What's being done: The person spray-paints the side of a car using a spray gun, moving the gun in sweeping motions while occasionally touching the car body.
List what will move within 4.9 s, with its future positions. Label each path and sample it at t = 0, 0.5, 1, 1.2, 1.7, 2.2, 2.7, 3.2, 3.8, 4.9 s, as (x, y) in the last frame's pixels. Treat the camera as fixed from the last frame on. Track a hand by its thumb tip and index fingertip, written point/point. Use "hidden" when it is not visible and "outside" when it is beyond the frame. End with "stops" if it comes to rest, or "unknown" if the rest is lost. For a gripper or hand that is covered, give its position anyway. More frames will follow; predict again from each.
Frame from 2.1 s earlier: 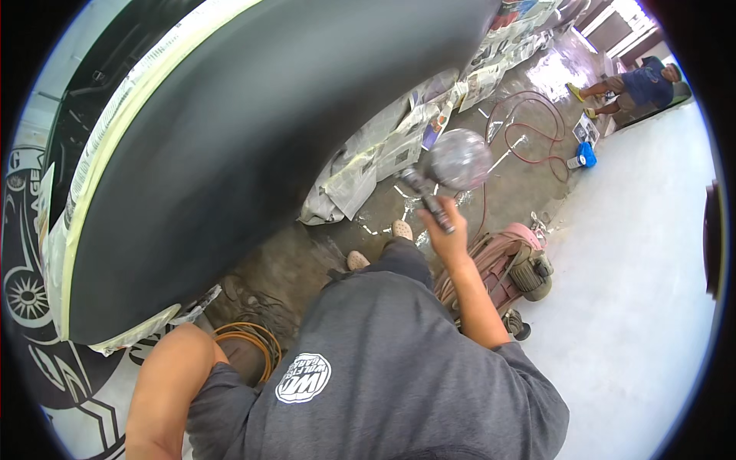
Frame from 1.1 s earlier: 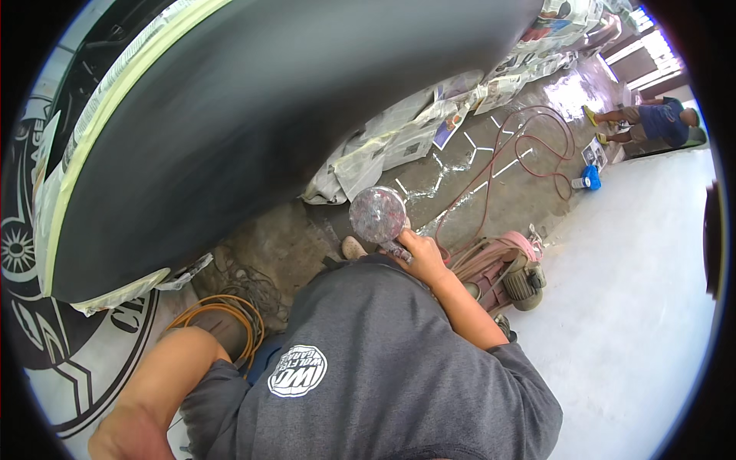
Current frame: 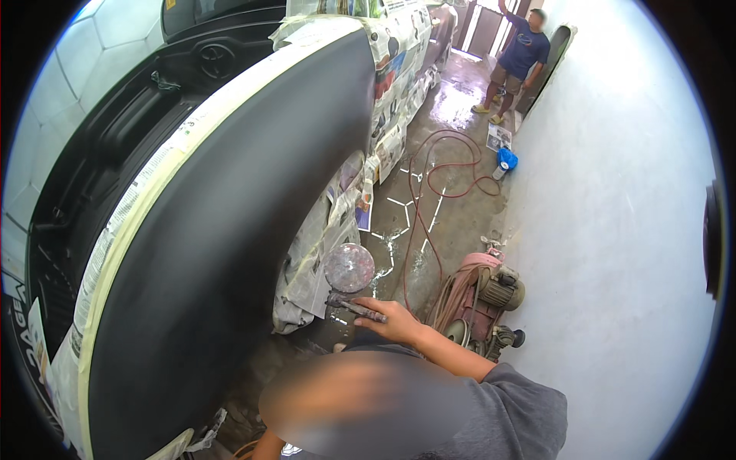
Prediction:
paint spray gun with cup: (350, 282) (348, 277) (352, 317) (349, 328) (340, 325) (373, 293) (390, 237) (344, 310) (332, 319) (375, 282)
red air hose: (438, 182) (428, 175) (404, 198) (404, 202) (408, 202) (410, 197) (423, 183) (403, 202) (398, 203) (404, 195)
left hand: (379, 400)/(388, 381) (370, 370)/(365, 363) (349, 360)/(353, 356) (349, 364)/(354, 359) (352, 365)/(357, 360) (352, 361)/(357, 357) (348, 363)/(351, 359) (362, 381)/(364, 372) (377, 386)/(380, 376) (388, 396)/(394, 381)
right hand: (357, 325)/(354, 301) (358, 319)/(358, 298) (373, 336)/(363, 321) (367, 336)/(357, 324) (367, 339)/(354, 326) (374, 324)/(375, 311) (379, 276)/(385, 264) (358, 342)/(356, 324) (350, 356)/(348, 337) (371, 334)/(374, 317)

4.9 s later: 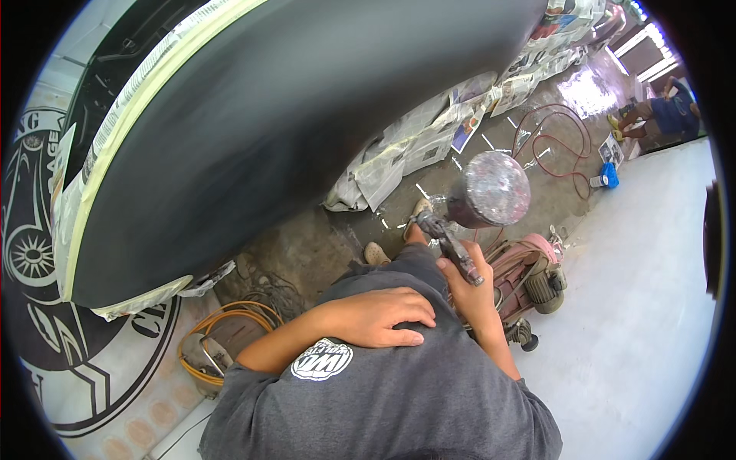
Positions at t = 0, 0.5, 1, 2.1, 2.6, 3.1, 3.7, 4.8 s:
paint spray gun with cup: (471, 210) (445, 195) (468, 193) (506, 169) (552, 121) (550, 108) (575, 105) (566, 102)
red air hose: (550, 143) (561, 145) (563, 142) (584, 142) (601, 140) (610, 126) (602, 126) (596, 128)
left hand: (420, 341)/(432, 326) (421, 338)/(433, 321) (420, 337)/(432, 319) (348, 280)/(369, 255) outside (161, 8)/(164, 3) (151, 4)/(157, 2) (152, 5)/(160, 6)
right hand: (437, 262)/(450, 245) (424, 259)/(434, 239) (434, 251)/(447, 231) (477, 221)/(480, 210) (525, 149)/(525, 149) (540, 136)/(533, 133) (560, 109)/(552, 116) (553, 106)/(546, 112)

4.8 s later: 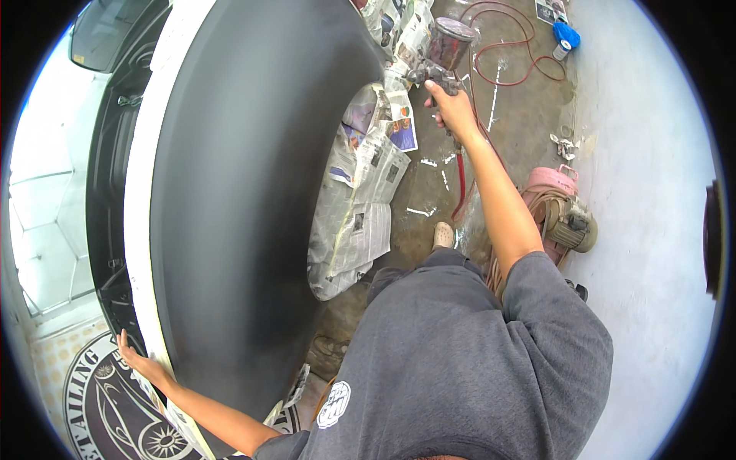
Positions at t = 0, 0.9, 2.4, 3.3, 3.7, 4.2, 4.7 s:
paint spray gun with cup: (439, 60) (441, 92) (377, 247) (375, 316) (370, 323) (435, 194) (517, 260)
red air hose: (497, 55) (488, 63) (469, 218) (457, 180) (456, 172) (485, 179) (433, 203)
left hand: (123, 349)/(122, 331) (123, 349)/(123, 330) (107, 354)/(112, 325) (111, 352)/(117, 321) (112, 346)/(118, 315) (114, 342)/(117, 311) (292, 375)/(285, 364)
right hand: (428, 84)/(430, 93) (424, 117)/(425, 119) (384, 285)/(388, 271) (405, 316)/(391, 308) (398, 334)/(387, 322) (421, 240)/(429, 233) (469, 261)/(473, 236)

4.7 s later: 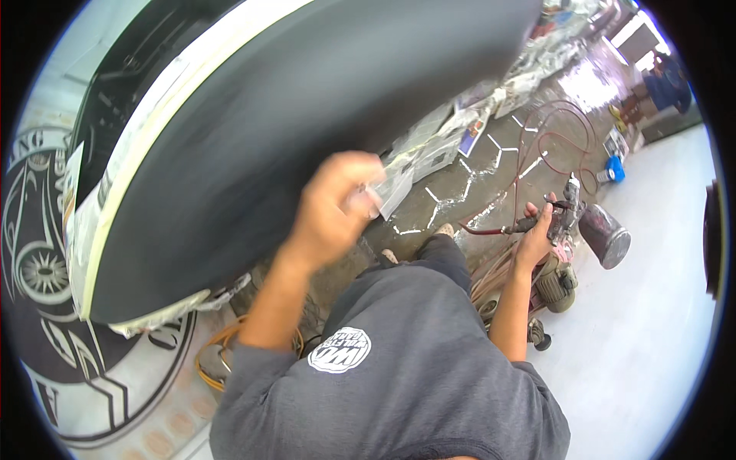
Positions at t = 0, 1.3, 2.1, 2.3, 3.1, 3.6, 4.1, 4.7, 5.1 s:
paint spray gun with cup: (582, 222) (685, 141) (677, 100) (659, 99) (644, 123) (654, 128) (651, 124) (649, 140) (648, 141)
red air hose: (546, 153) (646, 108) (629, 76) (622, 77) (634, 98) (628, 93) (619, 83) (604, 83) (610, 87)
left hand: (373, 198)/(376, 178) (506, 160)/(499, 157) (531, 128)/(522, 127) (532, 125)/(522, 125) (586, 111)/(572, 106) (601, 109)/(587, 107) (587, 83)/(580, 83) (583, 80)/(579, 81) (596, 60)/(592, 61)
right hand: (551, 206)/(553, 195) (675, 134)/(669, 130) (669, 103)/(667, 101) (653, 107)/(653, 102) (644, 131)/(643, 127) (649, 126)/(648, 127) (645, 117)/(643, 121) (644, 130)/(642, 135) (643, 131)/(640, 137)

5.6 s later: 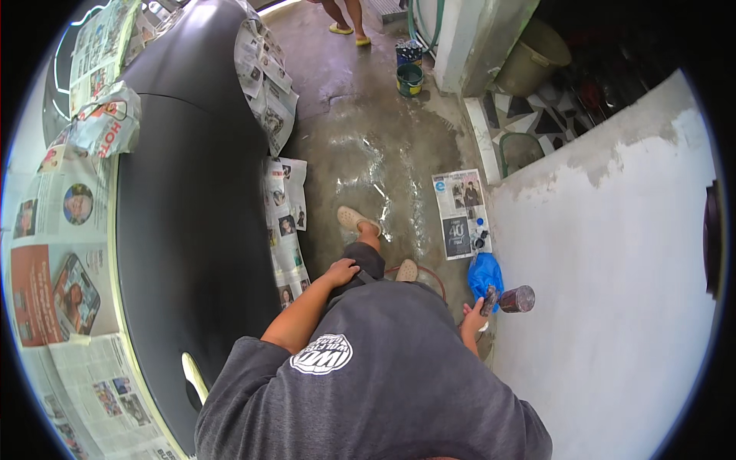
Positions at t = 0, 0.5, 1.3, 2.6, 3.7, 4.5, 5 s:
paint spray gun with cup: (504, 300) (475, 196) (296, 56) (284, 110) (301, 65) (316, 124) (317, 157)
red air hose: (432, 277) (438, 253) (317, 119) (320, 170) (350, 215) (347, 214) (360, 224)
left hand: (359, 268)/(354, 262) (324, 212)/(322, 216) (308, 231)/(311, 236) (381, 177)/(392, 189) (373, 140)/(379, 145) (372, 144)/(377, 145) (333, 154)/(328, 160)
right hand: (482, 297)/(486, 298) (452, 204)/(461, 204) (292, 72)/(291, 68) (305, 92)/(290, 101) (320, 60)/(312, 61) (329, 119)/(317, 123) (330, 151)/(320, 153)

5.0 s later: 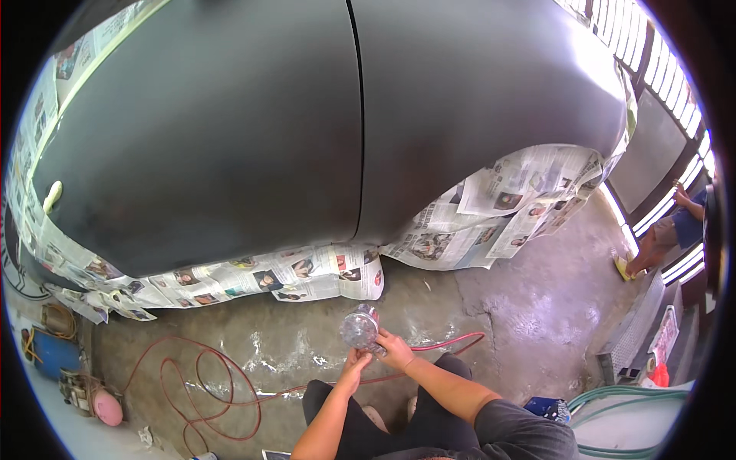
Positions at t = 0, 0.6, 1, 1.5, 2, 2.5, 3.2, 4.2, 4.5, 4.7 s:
paint spray gun with cup: (362, 331) (367, 308) (372, 310) (374, 309) (380, 303) (350, 303) stops
red air hose: (236, 398) (246, 405) (244, 406) (242, 404) (239, 408) (279, 409) stops
left hand: (368, 355)/(365, 343) (365, 338)/(372, 336) (376, 339)/(378, 335) (379, 341)/(381, 337) (340, 318)/(335, 311) (359, 77)/(331, 35) unknown
right hand: (372, 352)/(367, 337) (360, 335)/(364, 324) (365, 335)/(370, 323) (365, 337)/(370, 327) (368, 329)/(372, 318) (348, 331)/(350, 318) stops

